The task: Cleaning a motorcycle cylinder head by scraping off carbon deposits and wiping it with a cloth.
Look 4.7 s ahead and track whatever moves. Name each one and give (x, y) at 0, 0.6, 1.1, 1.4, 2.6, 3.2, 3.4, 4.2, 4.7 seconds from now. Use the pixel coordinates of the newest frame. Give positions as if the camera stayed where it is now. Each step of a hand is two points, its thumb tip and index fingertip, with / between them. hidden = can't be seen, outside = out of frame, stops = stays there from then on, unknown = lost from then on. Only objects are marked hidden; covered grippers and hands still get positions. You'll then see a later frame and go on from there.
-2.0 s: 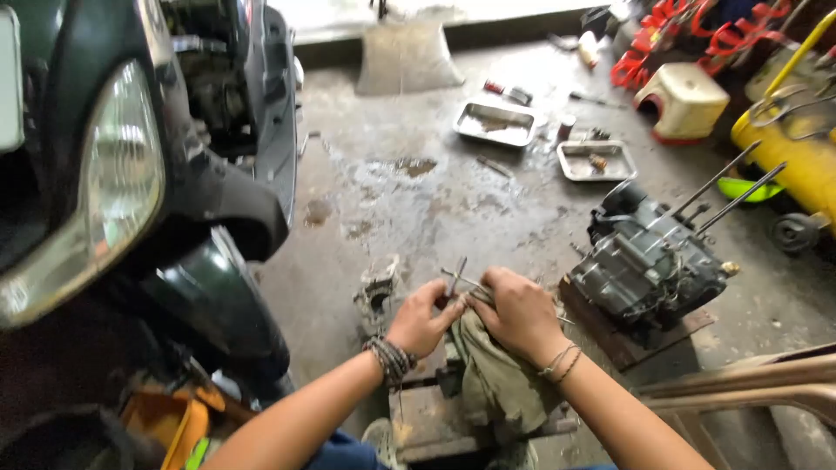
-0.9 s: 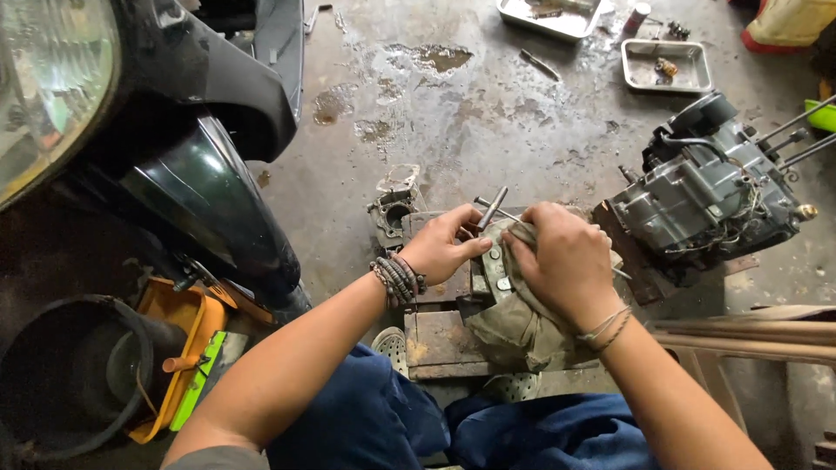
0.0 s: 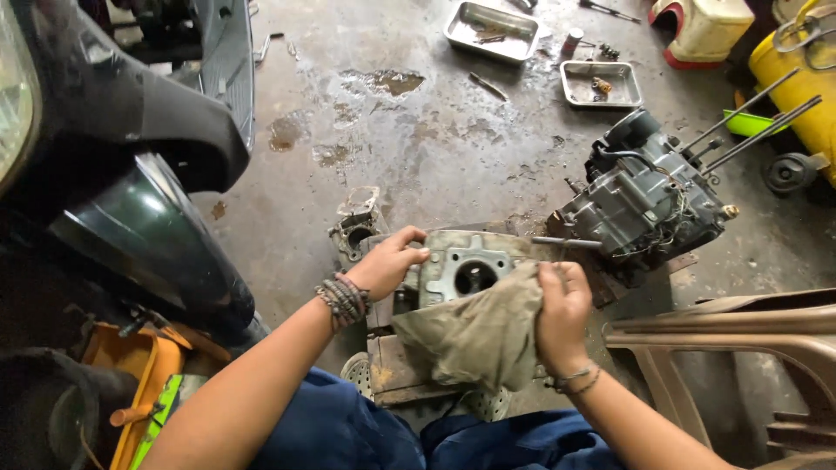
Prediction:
metal T-handle scraper: (562, 258) (468, 282) (539, 257) (582, 287) (622, 271) (610, 267) (604, 267) (610, 268) (616, 270)
dirty beige cloth: (481, 329) (468, 334) (521, 330) (535, 354) (521, 377) stops
left hand: (431, 254)/(436, 241) (424, 247)/(430, 234) (504, 345)/(492, 298) (481, 339)/(476, 333) (461, 290)/(464, 252) (458, 286)/(462, 255) (459, 288)/(461, 255) (464, 302)/(470, 263) (466, 299)/(469, 264)
right hand: (546, 263)/(544, 274) (442, 293)/(456, 271) (517, 278)/(525, 273) (547, 319)/(572, 310) (579, 268)/(582, 272) (579, 273)/(568, 271) (575, 274)/(562, 271) (574, 275)/(563, 273) (580, 278)/(566, 279)

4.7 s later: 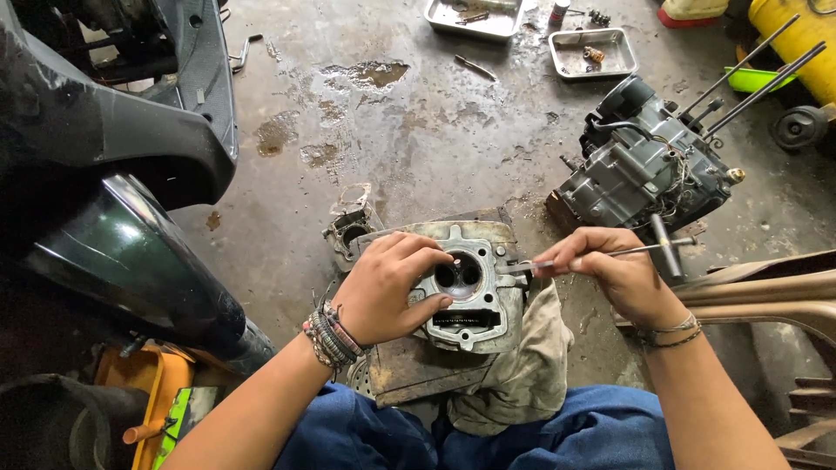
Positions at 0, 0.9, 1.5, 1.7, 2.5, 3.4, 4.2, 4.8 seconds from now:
metal T-handle scraper: (604, 255) (600, 257) (594, 258) (592, 263) (592, 288) (590, 296) (585, 311) (566, 357)
left hand: (449, 299)/(450, 262) (448, 298)/(449, 262) (447, 299)/(449, 264) (452, 297)/(449, 261) (459, 316)/(453, 262) (457, 311)/(451, 262) stops
right hand: (567, 266)/(553, 268) (566, 270)/(553, 273) (563, 270)/(549, 272) (570, 276)/(553, 277) (550, 290)/(541, 284) (548, 299)/(532, 296) (543, 305)/(525, 305) (532, 339)/(522, 341)

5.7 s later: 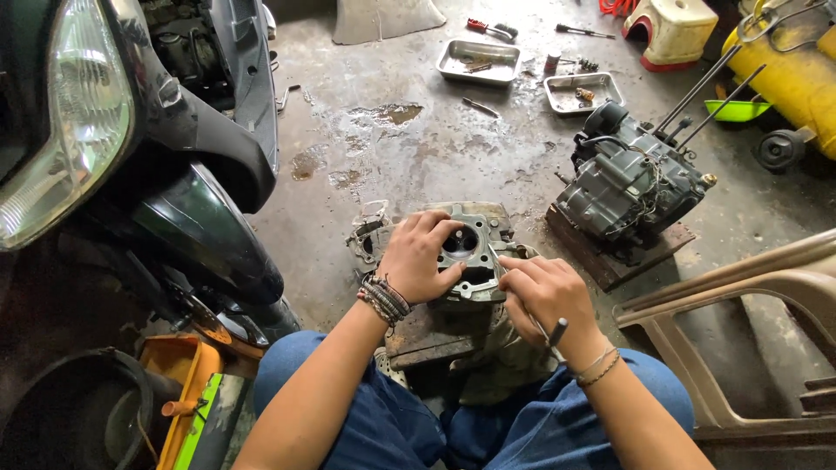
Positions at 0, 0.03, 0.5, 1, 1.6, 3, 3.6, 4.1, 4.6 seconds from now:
metal T-handle scraper: (530, 313) (531, 313) (534, 300) (545, 302) (544, 299) (542, 301) stops

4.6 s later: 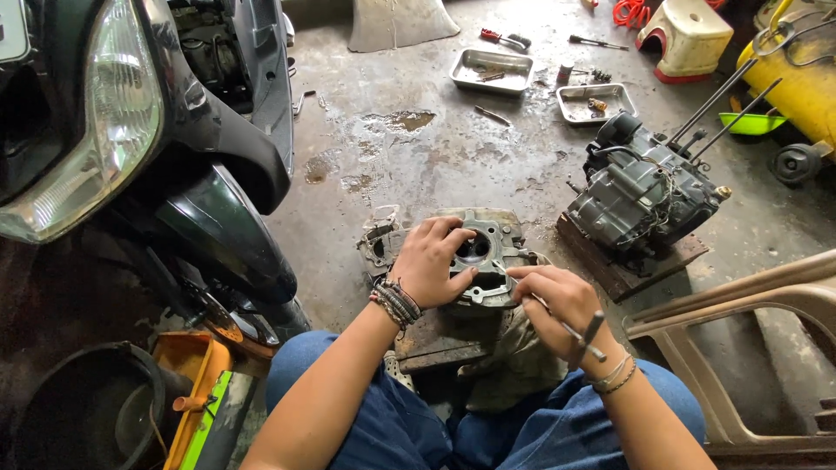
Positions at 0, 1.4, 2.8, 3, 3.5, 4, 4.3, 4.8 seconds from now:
metal T-handle scraper: (549, 309) (542, 308) (543, 306) (541, 307) (541, 304) (537, 301) (534, 298) (546, 301)
right hand: (525, 297)/(519, 304) (523, 292)/(519, 299) (521, 290)/(517, 297) (520, 291)/(516, 298) (524, 286)/(520, 294) (521, 284)/(517, 291) (518, 280)/(513, 285) (526, 284)/(519, 293)

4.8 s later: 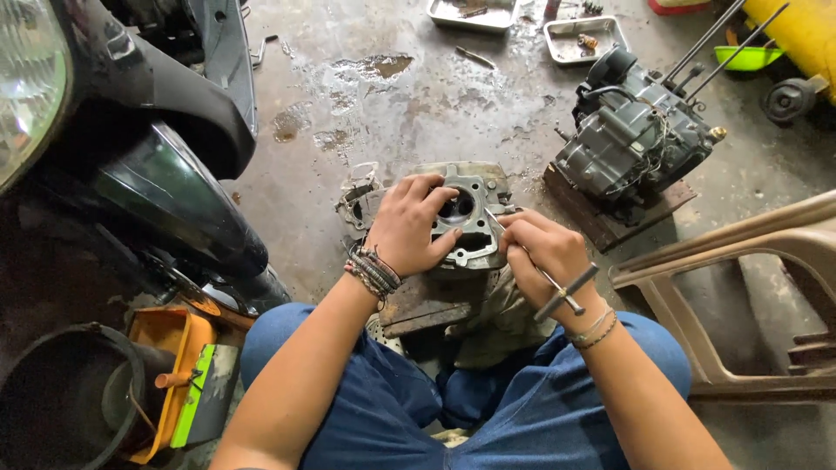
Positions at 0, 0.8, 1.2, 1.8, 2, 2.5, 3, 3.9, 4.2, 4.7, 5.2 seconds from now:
metal T-handle scraper: (533, 261) (532, 257) (535, 260) (533, 249) (533, 244) (531, 240) (529, 242) (519, 253) (520, 251) (524, 255) (518, 248)
right hand: (512, 245)/(505, 254) (512, 241)/(506, 251) (514, 245)/(508, 255) (511, 236)/(507, 245) (511, 228)/(507, 238) (514, 227)/(507, 236) (513, 229)/(507, 237) (502, 235)/(498, 244) (502, 234)/(498, 241) (507, 237)/(499, 244) (503, 231)/(497, 238)

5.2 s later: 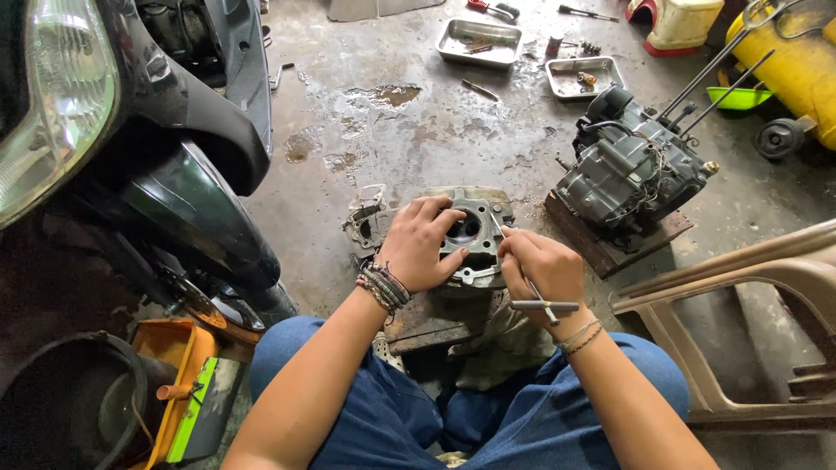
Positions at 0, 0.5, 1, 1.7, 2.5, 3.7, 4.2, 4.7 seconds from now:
metal T-handle scraper: (522, 268) (523, 265) (529, 271) (530, 264) (537, 283) (532, 299) (520, 313) (500, 321)
right hand: (508, 252)/(502, 258) (509, 249)/(503, 256) (511, 254)/(505, 263) (515, 246)/(508, 254) (515, 266)/(510, 275) (512, 278)/(508, 284) (503, 289)/(497, 295) (485, 300)/(480, 301)

